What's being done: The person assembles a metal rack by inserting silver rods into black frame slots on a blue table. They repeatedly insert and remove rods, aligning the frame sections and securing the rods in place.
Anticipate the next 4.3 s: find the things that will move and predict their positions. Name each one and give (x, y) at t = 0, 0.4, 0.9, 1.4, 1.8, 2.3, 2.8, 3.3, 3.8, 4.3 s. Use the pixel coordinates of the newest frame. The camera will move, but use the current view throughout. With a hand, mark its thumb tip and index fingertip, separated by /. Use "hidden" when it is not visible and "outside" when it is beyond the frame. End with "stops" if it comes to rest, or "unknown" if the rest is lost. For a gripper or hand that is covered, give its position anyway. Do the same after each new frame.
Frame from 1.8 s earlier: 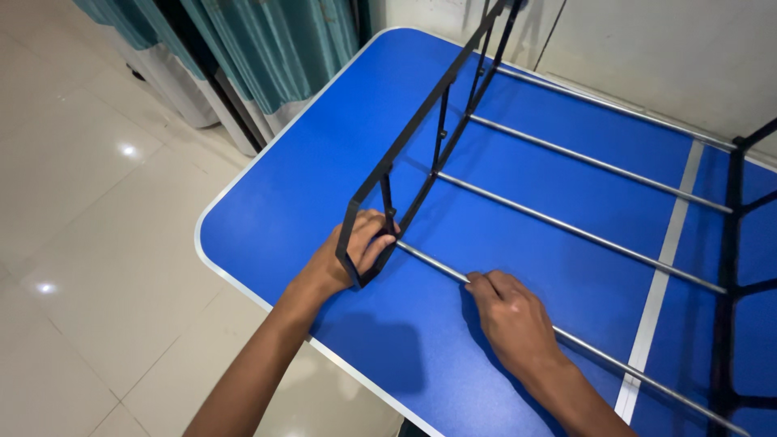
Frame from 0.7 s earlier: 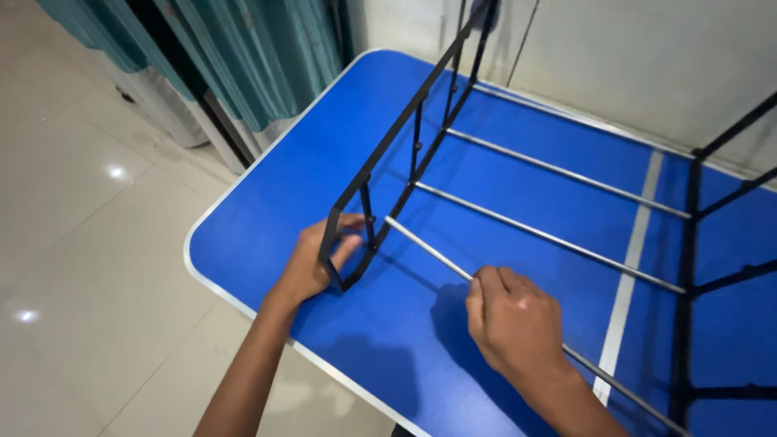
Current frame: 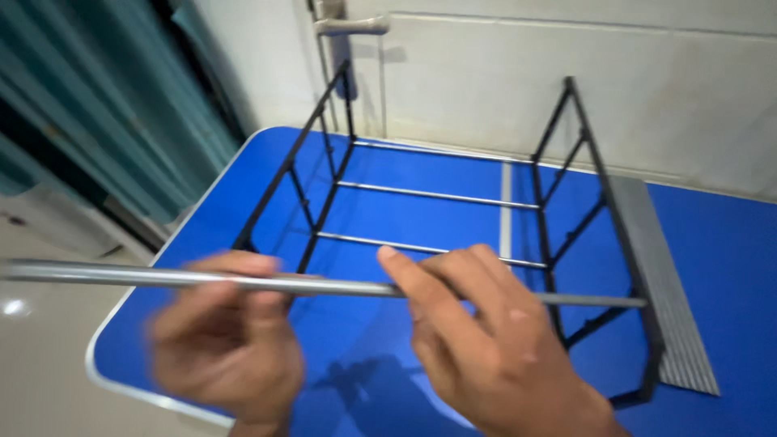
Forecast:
silver metal rod: (346, 288) (555, 141) (692, 253) (644, 278) (646, 279) hidden hidden hidden hidden hidden
silver metal rod: (431, 250) (431, 250) (431, 250) (431, 250) (431, 250) (431, 250) (431, 250) (431, 250) (433, 265) (427, 282)
black ladder-shaped rack frame: (578, 231) (578, 231) (578, 231) (578, 231) (578, 231) (578, 231) (578, 231) (582, 245) (586, 261) (591, 265)
left hand: (273, 280)/(223, 276) (456, 113)/(390, 48) (676, 256)/(682, 252) (669, 248)/(665, 250) (669, 247)/(664, 250) (668, 250)/(665, 252) (656, 239)/(661, 221) (542, 274)/(546, 250) (545, 289)/(544, 281) (553, 296)/(555, 283)
right hand: (424, 302)/(390, 251) (751, 258)/(736, 219) (692, 287)/(703, 274) (647, 295)/(647, 290) (644, 300)/(651, 291) (643, 306)/(644, 276) (641, 296)/(650, 268) (571, 305)/(574, 282) (562, 316)/(567, 287) (567, 315)/(576, 279)

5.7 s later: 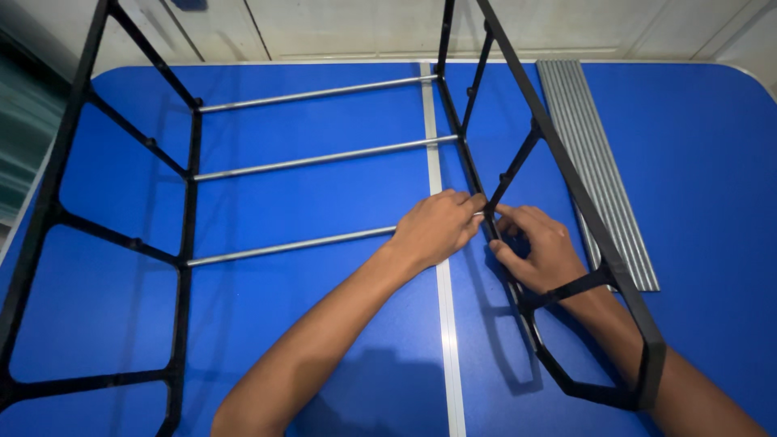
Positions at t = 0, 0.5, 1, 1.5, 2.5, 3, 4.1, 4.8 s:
silver metal rod: (338, 239) (338, 237) (339, 236) (341, 237) (301, 275) (315, 263) (327, 283) (336, 288)
black ladder-shaped rack frame: (121, 239) (121, 239) (121, 239) (121, 239) (121, 239) (121, 239) (140, 236) (142, 235)
black ladder-shaped rack frame: (514, 170) (516, 170) (519, 168) (521, 165) (534, 172) stops
left hand: (480, 221)/(483, 200) (481, 220)/(482, 201) (471, 225)/(474, 208) (475, 221)/(477, 205) (272, 283)/(243, 255) (217, 313)/(174, 311) (174, 349)/(164, 325) (181, 332)/(168, 314)
right hand: (494, 244)/(497, 206) (497, 242)/(498, 205) (501, 238)/(504, 203) (510, 226)/(509, 204) (291, 290)/(273, 261) (234, 274)/(221, 267) (226, 292)/(225, 281) (228, 259)/(231, 243)

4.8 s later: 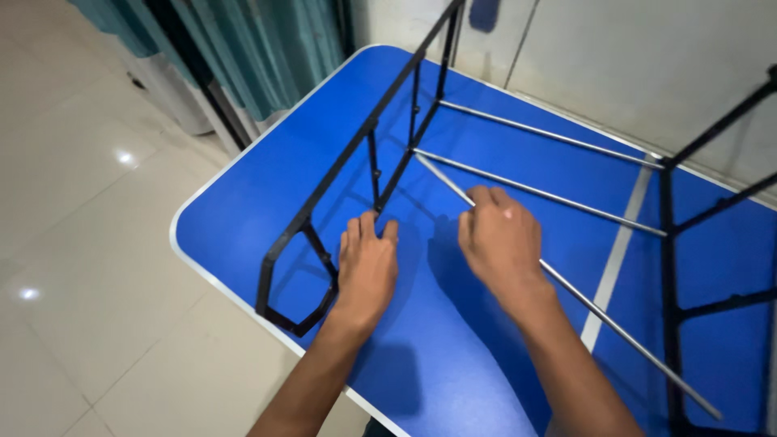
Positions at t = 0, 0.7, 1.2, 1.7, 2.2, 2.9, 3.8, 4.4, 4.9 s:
silver metal rod: (556, 276) (599, 143) (650, 43) outside outside outside outside hidden hidden
black ladder-shaped rack frame: (731, 303) (731, 303) (731, 303) (731, 303) (731, 303) (727, 279) (766, 283) outside (748, 288)
left hand: (389, 245)/(389, 227) (560, 63)/(557, 56) outside outside outside outside outside outside (695, 239)/(691, 224)
right hand: (469, 212)/(473, 204) (595, 161)/(600, 99) (759, 165)/(770, 126) outside outside outside outside outside (713, 341)/(722, 310)

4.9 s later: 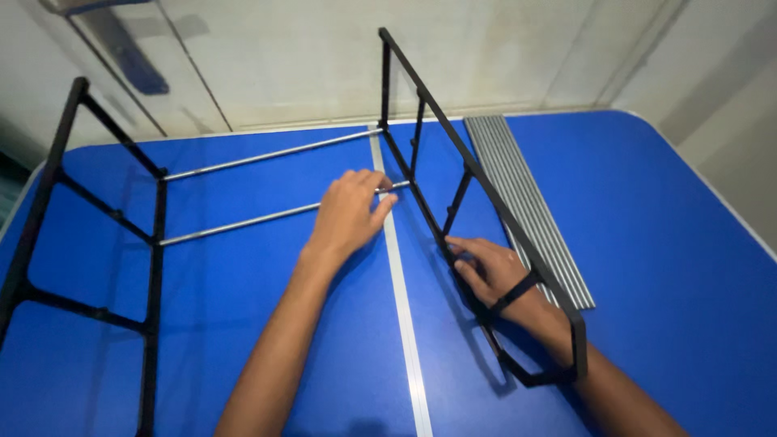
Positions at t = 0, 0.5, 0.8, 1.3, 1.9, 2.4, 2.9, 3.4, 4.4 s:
silver metal rod: (285, 214) (276, 214) (278, 214) (279, 214) (282, 214) (284, 212) (289, 209) (282, 211) (268, 218)
black ladder-shaped rack frame: (458, 204) (454, 215) (451, 212) (456, 215) (455, 214) (445, 212) (439, 207) (434, 213) (434, 213)
left hand: (395, 199)/(386, 188) (396, 191)/(392, 177) (393, 190)/(395, 176) (395, 185)/(393, 181) (387, 192)/(390, 181) (387, 188)/(393, 179) (393, 181)/(390, 173) (394, 179)/(386, 167) (157, 294)/(129, 277)
right hand: (458, 263)/(449, 236) (444, 204)/(441, 201) (397, 189)/(404, 178) (405, 197)/(407, 182) (414, 195)/(412, 179) (406, 196)/(411, 175) (409, 198)/(415, 170) (447, 174)/(440, 160) (173, 261)/(162, 237)

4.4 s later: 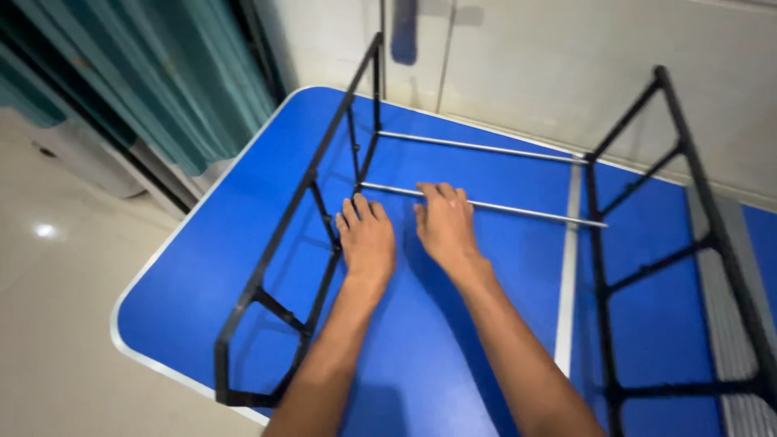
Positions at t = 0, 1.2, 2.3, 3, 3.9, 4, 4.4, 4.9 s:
silver metal rod: (481, 204) (482, 205) (491, 230) (471, 166) (487, 89) (526, 92) outside outside
left hand: (378, 223)/(367, 202) (384, 224)/(359, 209) (383, 222)/(360, 209) (405, 198)/(399, 175) (269, 44)/(269, 14) (315, 40)/(301, 6) outside/(771, 59) outside
right hand: (418, 205)/(418, 184) (401, 196)/(404, 189) (417, 206)/(417, 195) (429, 147)/(419, 132) (574, 119)/(570, 85) (622, 128)/(622, 88) outside outside

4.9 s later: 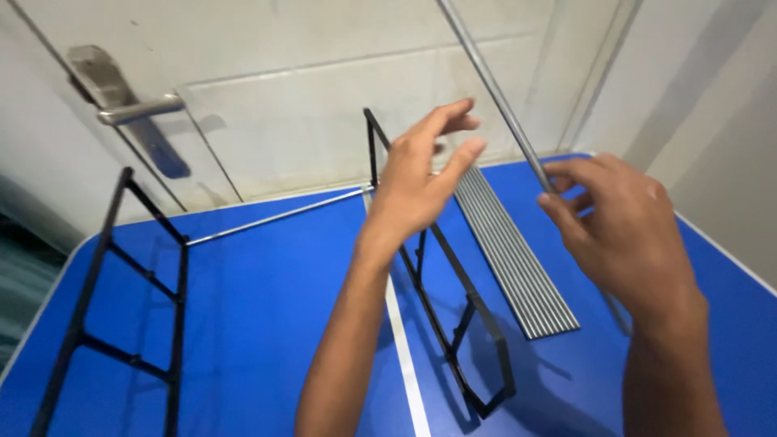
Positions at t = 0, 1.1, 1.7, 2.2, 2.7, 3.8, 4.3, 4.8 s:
silver metal rod: (534, 164) (476, 250) (479, 254) hidden hidden hidden hidden hidden
silver metal rod: (279, 216) (279, 216) (279, 216) (279, 216) (287, 210) (285, 238) stops
black ladder-shaped rack frame: (425, 249) (422, 254) (424, 250) (427, 246) (433, 253) (465, 297) (462, 291) (454, 287)
left hand: (477, 144)/(468, 103) (463, 203)/(460, 182) (461, 205)/(456, 180) (426, 185)/(422, 163) (370, 199)/(363, 180) (376, 206)/(372, 203) stops
right hand: (540, 197)/(546, 172) (477, 245)/(477, 242) (478, 242)/(478, 238) (449, 242)/(445, 227) (402, 236)/(405, 206) (394, 241)/(392, 223) (389, 242)/(390, 225) (410, 214)/(402, 200)

